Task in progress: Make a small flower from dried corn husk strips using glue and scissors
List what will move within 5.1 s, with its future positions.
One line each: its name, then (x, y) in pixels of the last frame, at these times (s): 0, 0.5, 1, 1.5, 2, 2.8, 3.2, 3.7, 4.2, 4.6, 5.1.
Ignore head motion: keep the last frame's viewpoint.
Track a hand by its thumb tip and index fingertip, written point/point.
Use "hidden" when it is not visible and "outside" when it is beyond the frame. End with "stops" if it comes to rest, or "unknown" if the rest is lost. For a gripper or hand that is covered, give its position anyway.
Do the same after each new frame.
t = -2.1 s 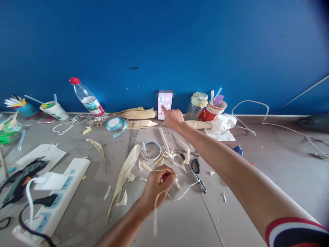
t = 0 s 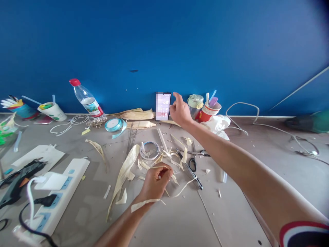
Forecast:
thin wire stem with husk tip: (161, 167) (161, 166) (161, 166) (162, 164) (161, 165) (161, 164) (159, 161) (170, 169) (169, 167) (168, 167) (177, 174)
short pale curved strip: (147, 202) (147, 200) (146, 199) (147, 198) (146, 197) (145, 196) (143, 193) (148, 193) (148, 191) (146, 193) (132, 197)
left hand: (172, 171)/(174, 175) (171, 169)/(172, 173) (171, 170)/(174, 173) (171, 168)/(172, 171) (170, 168)/(172, 172) (169, 167)/(170, 172) (167, 163)/(168, 167) (172, 166)/(172, 166) (170, 164)/(168, 168) (166, 163)/(164, 179) (170, 169)/(171, 171)
right hand: (175, 106)/(176, 91) (172, 124)/(168, 119) (167, 124)/(164, 119) (172, 122)/(168, 114) (168, 127)/(165, 125) (170, 121)/(166, 120) (176, 134)/(169, 132) (182, 175)/(181, 179) (187, 176)/(185, 182) (187, 176)/(186, 183) (185, 180)/(186, 187)

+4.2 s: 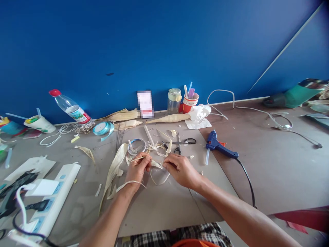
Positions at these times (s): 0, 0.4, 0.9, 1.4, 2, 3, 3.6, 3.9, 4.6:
long thin corn husk strip: (160, 184) (161, 183) (161, 182) (161, 182) (165, 179) (166, 178) (165, 179) (164, 178) (162, 180)
thin wire stem with husk tip: (150, 159) (149, 159) (156, 163) (155, 163) (160, 170) (160, 169) (160, 169) (163, 173) (158, 167)
short pale curved strip: (130, 183) (129, 184) (112, 188) hidden hidden hidden hidden hidden hidden
left hand: (150, 156)/(151, 160) (146, 155)/(147, 170) (148, 159)/(150, 161) (153, 158)/(141, 144) (163, 180)/(155, 150) (163, 177)/(155, 150) (163, 180)/(158, 151) (164, 181)/(158, 152) (162, 171)/(162, 167)
right hand: (166, 164)/(165, 169) (166, 164)/(165, 170) (165, 167)/(165, 173) (164, 168)/(165, 174) (162, 168)/(165, 173) (161, 163)/(168, 171) (163, 164)/(170, 175) (161, 168)/(167, 180) (166, 168)/(163, 173)

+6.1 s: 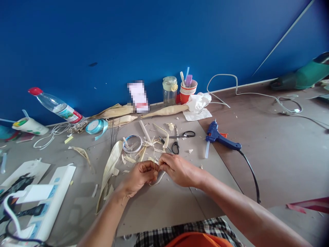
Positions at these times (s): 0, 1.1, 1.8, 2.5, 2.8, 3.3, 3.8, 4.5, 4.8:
long thin corn husk strip: (159, 179) (159, 177) (157, 176) (160, 183) (161, 183) (159, 184) (159, 184) (158, 186) (157, 187)
left hand: (160, 173)/(158, 173) (160, 175)/(157, 175) (164, 184)/(160, 185) (151, 161)/(158, 168) (159, 171)/(160, 176) (156, 172)/(156, 171) (160, 174)/(153, 176) (156, 166)/(159, 168) (158, 167)/(156, 171)
right hand: (163, 165)/(161, 169) (162, 166)/(163, 172) (160, 172)/(162, 178) (163, 156)/(164, 162) (161, 159)/(162, 163) (161, 158)/(162, 163) (159, 162)/(161, 166) stops

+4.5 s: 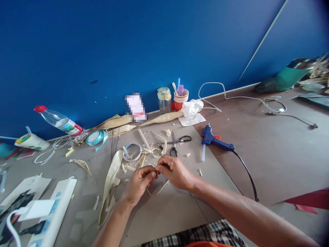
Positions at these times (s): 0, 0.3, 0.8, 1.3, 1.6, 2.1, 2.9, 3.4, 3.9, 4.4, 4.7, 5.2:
black-handled scissors: (176, 143) (176, 143) (176, 143) (176, 143) (174, 146) (178, 143) (185, 129) (173, 170) (166, 176) (166, 175) (174, 151) (182, 139)
thin wire stem with husk tip: (156, 169) (155, 168) (153, 168) (148, 165) (146, 165) (145, 165) (145, 165) (145, 165) (147, 168) stops
left hand: (156, 172)/(159, 174) (158, 173)/(156, 178) (156, 173)/(152, 178) (151, 171)/(147, 176) (150, 170)/(145, 175) (148, 170)/(144, 176) (149, 170)/(145, 175) (148, 169)/(146, 171) (150, 174)/(148, 172) (149, 174)/(146, 177) (148, 170)/(146, 173) (146, 166)/(146, 166)
right hand: (159, 167)/(159, 172) (158, 169)/(158, 173) (160, 162)/(159, 166) (179, 151)/(181, 140) (182, 148)/(184, 143) (183, 150)/(183, 142) (190, 130)/(179, 128) (172, 179)/(167, 173) (172, 185)/(170, 181) (172, 181)/(169, 180) (175, 158)/(171, 152) (186, 143)/(181, 134)

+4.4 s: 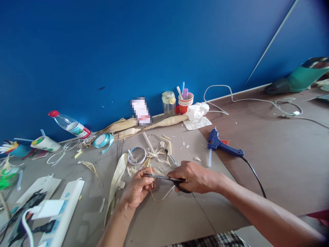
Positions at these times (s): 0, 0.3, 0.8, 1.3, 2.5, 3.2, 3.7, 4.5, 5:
black-handled scissors: (171, 180) (179, 155) (187, 143) (188, 147) (189, 145) stops
long thin corn husk strip: (161, 200) (164, 198) (164, 197) (164, 198) (155, 218) stops
thin wire stem with husk tip: (152, 172) (153, 175) (151, 173) (150, 171) (139, 166) (132, 167) (161, 175) (165, 175) (165, 175)
left hand: (154, 179)/(150, 181) (153, 175)/(150, 178) (150, 170)/(150, 171) (148, 170)/(147, 169) (141, 167)/(141, 167) (135, 164)/(135, 163) (160, 174)/(164, 173) (165, 177)/(165, 181) (166, 176)/(165, 182)
right hand: (177, 187)/(174, 185) (179, 163)/(176, 156) (191, 147)/(186, 138) (188, 145)/(184, 138) (171, 174)/(168, 176) (170, 168)/(170, 169) (169, 165)/(171, 167) (165, 169)/(166, 172) (165, 171)/(166, 173)

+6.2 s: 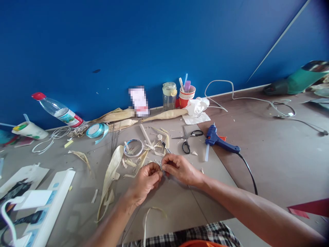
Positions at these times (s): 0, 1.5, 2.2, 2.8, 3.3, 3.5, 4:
thin wire stem with husk tip: (160, 168) (161, 166) (160, 166) (161, 167) (141, 158) (116, 152) (120, 152)
left hand: (164, 173)/(158, 176) (164, 171)/(165, 178) (162, 167)/(159, 176) (164, 170)/(162, 176) (139, 159)/(139, 164) (118, 154)/(118, 154) (124, 155)/(124, 156)
right hand: (163, 167)/(164, 169) (164, 163)/(170, 174) (163, 167)/(161, 169) (165, 168)/(165, 171) (164, 163)/(163, 161) (165, 157)/(163, 156) (136, 144)/(136, 145)

